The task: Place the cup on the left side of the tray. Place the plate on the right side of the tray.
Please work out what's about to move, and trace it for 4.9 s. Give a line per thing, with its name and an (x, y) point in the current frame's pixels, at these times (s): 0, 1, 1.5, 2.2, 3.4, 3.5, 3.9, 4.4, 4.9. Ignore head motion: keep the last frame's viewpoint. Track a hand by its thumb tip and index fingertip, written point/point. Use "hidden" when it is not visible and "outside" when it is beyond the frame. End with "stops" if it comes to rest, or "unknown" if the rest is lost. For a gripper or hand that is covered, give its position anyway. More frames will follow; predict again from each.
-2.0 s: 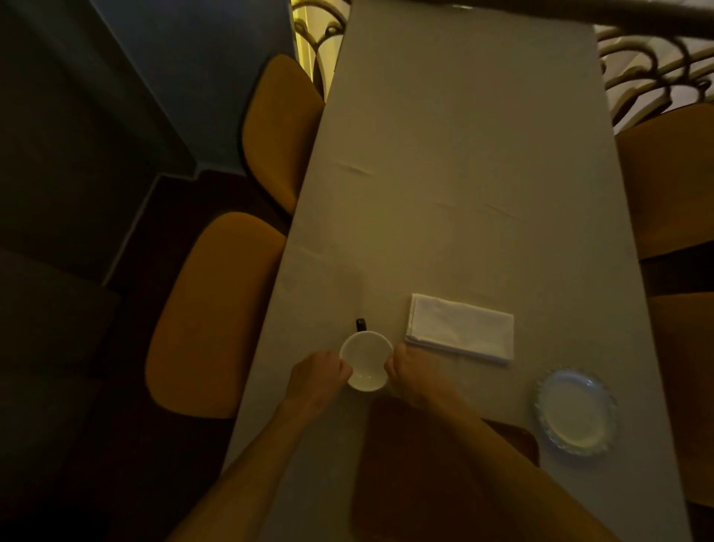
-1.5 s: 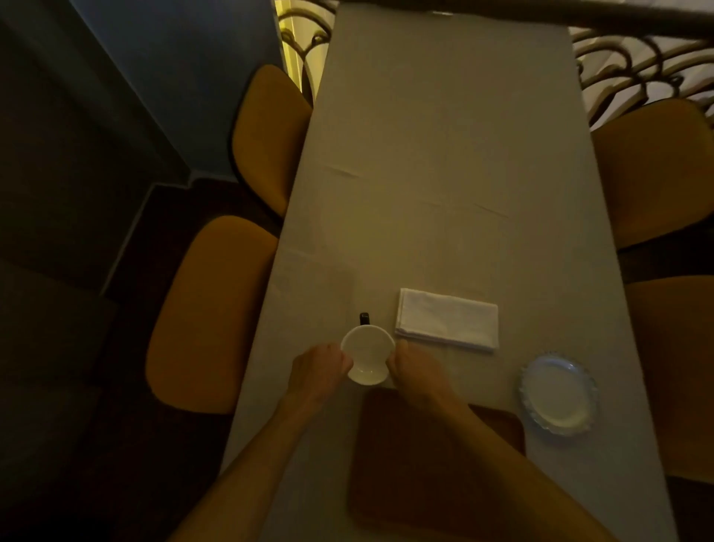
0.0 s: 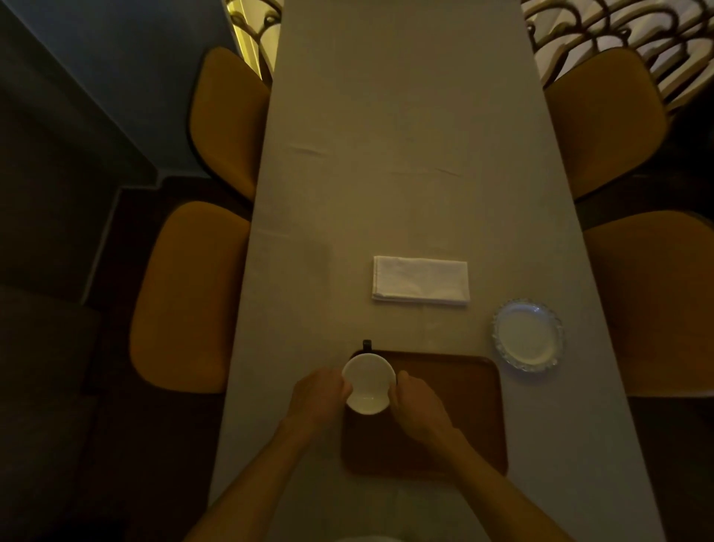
left hand: (341, 385)/(338, 401) (342, 375)/(338, 390) (333, 366)/(323, 376) (368, 440)/(359, 448) (506, 408)/(509, 416) (516, 383)/(510, 394) (494, 341)/(490, 345) (496, 323)/(487, 332) (499, 326)/(496, 338)
right hand: (391, 380)/(396, 392) (391, 381)/(398, 391) (424, 367)/(438, 385) (438, 443)/(444, 448) (606, 411)/(618, 426) (614, 396)/(626, 409) (600, 347)/(604, 359) (572, 339)/(579, 351) (559, 346)/(551, 345)

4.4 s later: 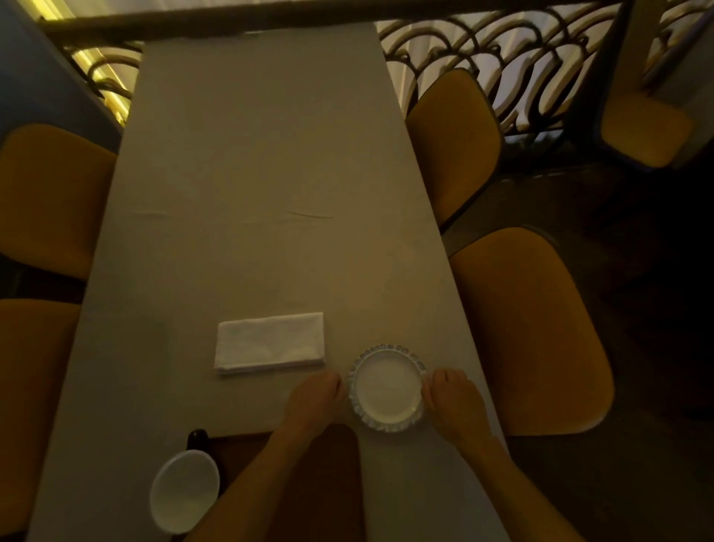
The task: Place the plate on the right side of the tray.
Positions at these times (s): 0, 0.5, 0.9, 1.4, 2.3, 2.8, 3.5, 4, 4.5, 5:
plate with patterned rim: (388, 388) (388, 388) (390, 373) (361, 406) (321, 472) (321, 469) (326, 468) (329, 463) stops
left hand: (342, 383)/(333, 396) (350, 385)/(346, 400) (347, 367)/(340, 383) (309, 414)/(309, 431) (268, 486)/(266, 506) (268, 479)/(263, 502) (275, 478)/(266, 503) (273, 480)/(266, 505) (254, 495)/(248, 511) (236, 514)/(232, 528)
right hand: (432, 385)/(440, 399) (421, 395)/(419, 394) (431, 380)/(429, 397) (411, 410)/(407, 432) (357, 466)/(349, 477) (354, 468)/(348, 474) (348, 467)/(353, 480) (365, 468)/(366, 483) (378, 465)/(385, 485) (330, 491)/(336, 505)

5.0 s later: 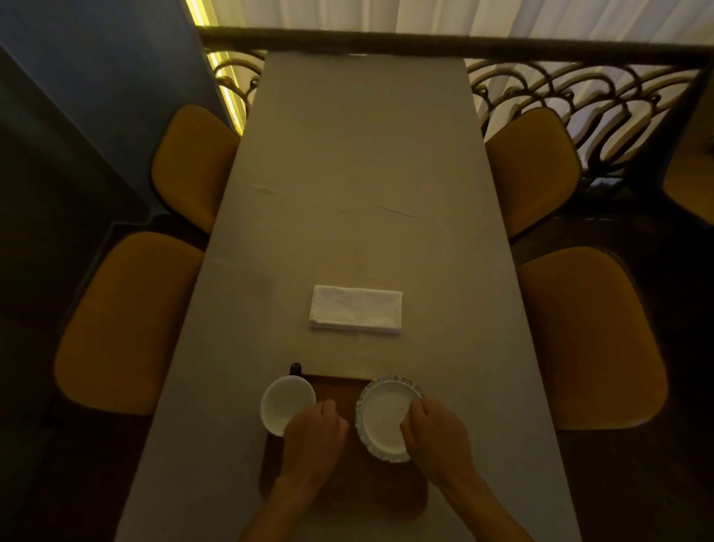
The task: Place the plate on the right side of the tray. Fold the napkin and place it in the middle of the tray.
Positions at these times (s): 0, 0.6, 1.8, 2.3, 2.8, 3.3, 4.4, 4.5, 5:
white cloth napkin: (356, 308) (356, 308) (357, 309) (365, 309) (362, 305) (332, 303) (340, 305) stops
left hand: (336, 427)/(334, 435) (334, 316)/(329, 324) (360, 294)/(358, 287) (339, 299)/(342, 288) (327, 324)/(325, 290) (321, 317)/(321, 291) (324, 298)/(315, 307) (325, 300)/(314, 309) (329, 311)/(329, 289)
right hand: (413, 425)/(420, 435) (391, 338)/(397, 343) (387, 312)/(399, 318) (396, 312)/(404, 319) (392, 307)/(394, 293) (329, 299)/(338, 280) (352, 315)/(355, 299) (353, 315)/(356, 298) (346, 313)/(350, 290)

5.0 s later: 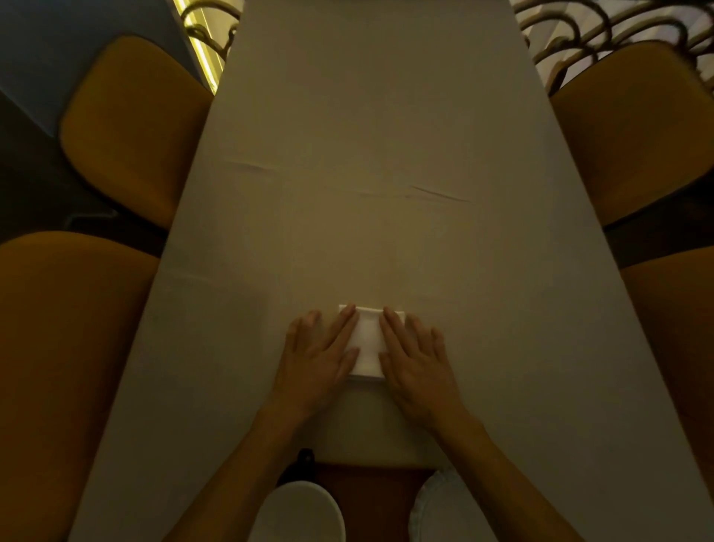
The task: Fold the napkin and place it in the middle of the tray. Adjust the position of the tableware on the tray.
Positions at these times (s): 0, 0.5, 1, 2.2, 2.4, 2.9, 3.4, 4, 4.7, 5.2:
white cloth napkin: (370, 342) (369, 342) (370, 341) (386, 369) (393, 395) (428, 534) outside outside outside outside
left hand: (354, 351)/(351, 314) (350, 345)/(347, 309) (351, 329)/(329, 343) (363, 359)/(355, 371) (367, 381)/(361, 389) (390, 532)/(396, 535) outside outside outside outside
right hand: (382, 354)/(384, 315) (386, 357)/(387, 316) (391, 339)/(406, 348) (418, 371)/(432, 380) (432, 404)/(452, 413) outside outside outside outside outside

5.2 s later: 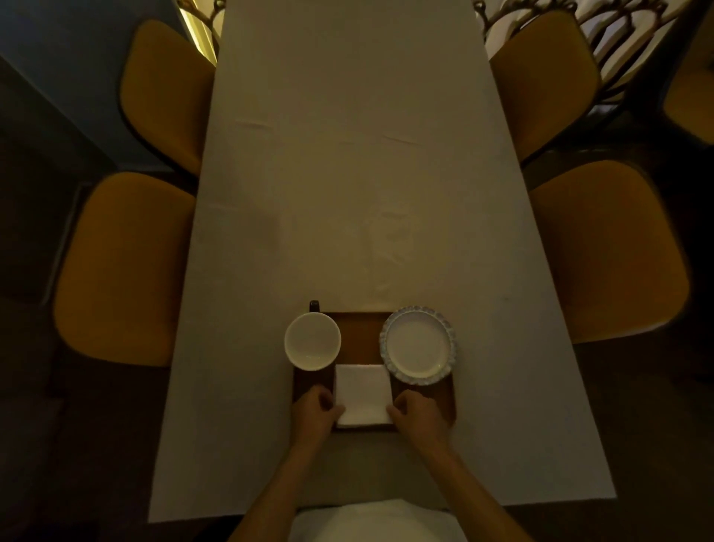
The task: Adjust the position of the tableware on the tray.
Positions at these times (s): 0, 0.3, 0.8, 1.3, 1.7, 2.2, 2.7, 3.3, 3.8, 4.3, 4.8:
left hand: (343, 412)/(335, 407) (341, 412)/(337, 410) (291, 362)/(288, 372) (285, 343)/(285, 355) (290, 329)/(284, 341) (296, 356)/(293, 373) (289, 334)/(285, 345) (287, 338)/(284, 349) (288, 325)/(287, 344) (375, 349)/(372, 364) (376, 349)/(377, 360)
right hand: (391, 405)/(395, 408) (390, 407)/(395, 412) (377, 346)/(378, 360) (331, 325)/(344, 335) (338, 339)/(347, 352) (328, 316)/(325, 316) (339, 329)/(352, 335) (336, 326)/(345, 327) (358, 319)/(359, 325) (439, 343)/(448, 358) (458, 361)/(455, 374)

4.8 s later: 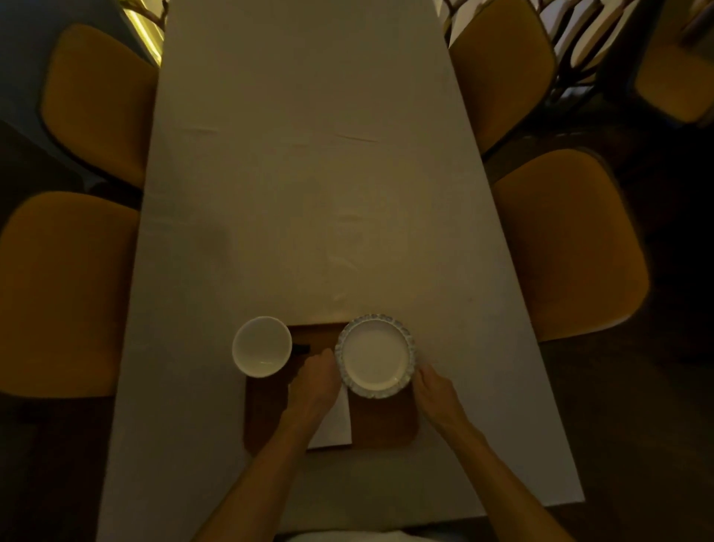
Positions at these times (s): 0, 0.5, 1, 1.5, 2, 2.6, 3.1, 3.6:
white cloth napkin: (330, 420) (330, 420) (330, 420) (330, 420) (330, 420) (330, 420) (322, 413) (316, 412)
left hand: (329, 364)/(330, 376) (328, 366)/(329, 379) (331, 356)/(329, 375) (336, 362)/(334, 376) (335, 364)/(333, 380) (291, 403)/(284, 411) (292, 422)/(282, 434) (283, 405)/(277, 420)
right hand: (416, 371)/(415, 384) (414, 361)/(409, 367) (413, 368)/(411, 374) (417, 355)/(429, 370) (413, 357)/(410, 366) (378, 388)/(391, 406) (344, 424)/(355, 436) (337, 415)/(348, 428)

